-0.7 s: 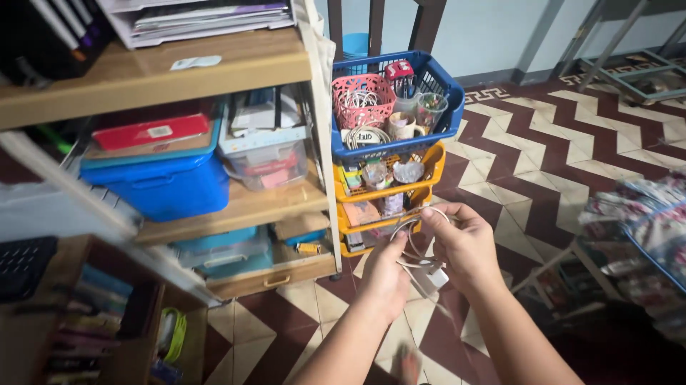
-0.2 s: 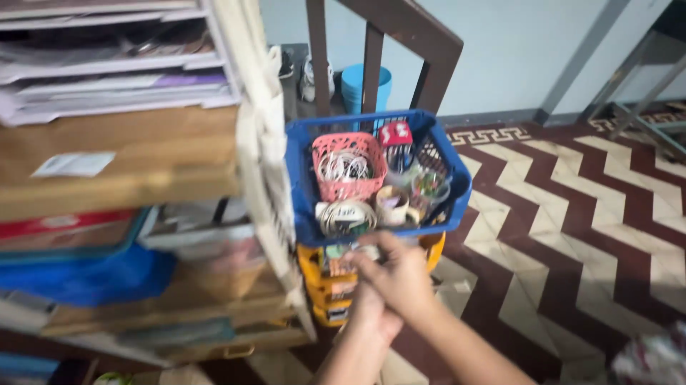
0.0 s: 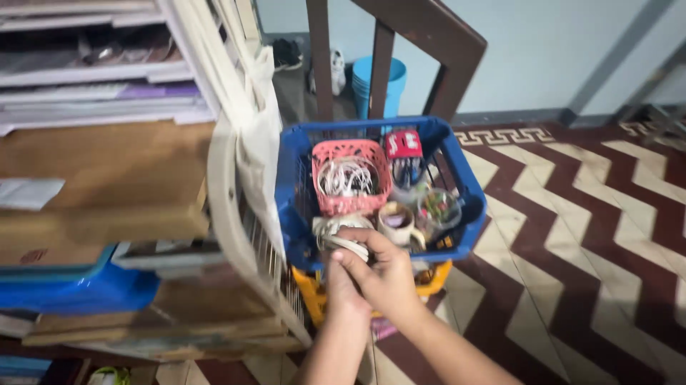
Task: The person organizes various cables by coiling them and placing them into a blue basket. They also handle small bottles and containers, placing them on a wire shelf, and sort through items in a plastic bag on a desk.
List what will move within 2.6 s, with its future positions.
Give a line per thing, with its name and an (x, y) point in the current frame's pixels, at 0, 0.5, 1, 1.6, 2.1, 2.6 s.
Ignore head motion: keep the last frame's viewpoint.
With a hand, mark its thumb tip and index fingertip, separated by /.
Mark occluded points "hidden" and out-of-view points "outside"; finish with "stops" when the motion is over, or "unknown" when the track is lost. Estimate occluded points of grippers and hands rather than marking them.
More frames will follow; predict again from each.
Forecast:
coiled white charger cable with plug: (349, 247) (351, 175) (355, 182) (326, 171) stops
left hand: (343, 247)/(340, 235) (350, 180)/(352, 170) (365, 186)/(361, 179) (299, 161)/(295, 147) (50, 245)/(52, 227) (27, 204)/(55, 165)
right hand: (338, 252)/(343, 235) (379, 190)/(375, 187) (363, 201)/(363, 201) (303, 137)/(301, 126) (268, 211)/(253, 203) (89, 239)/(67, 221)

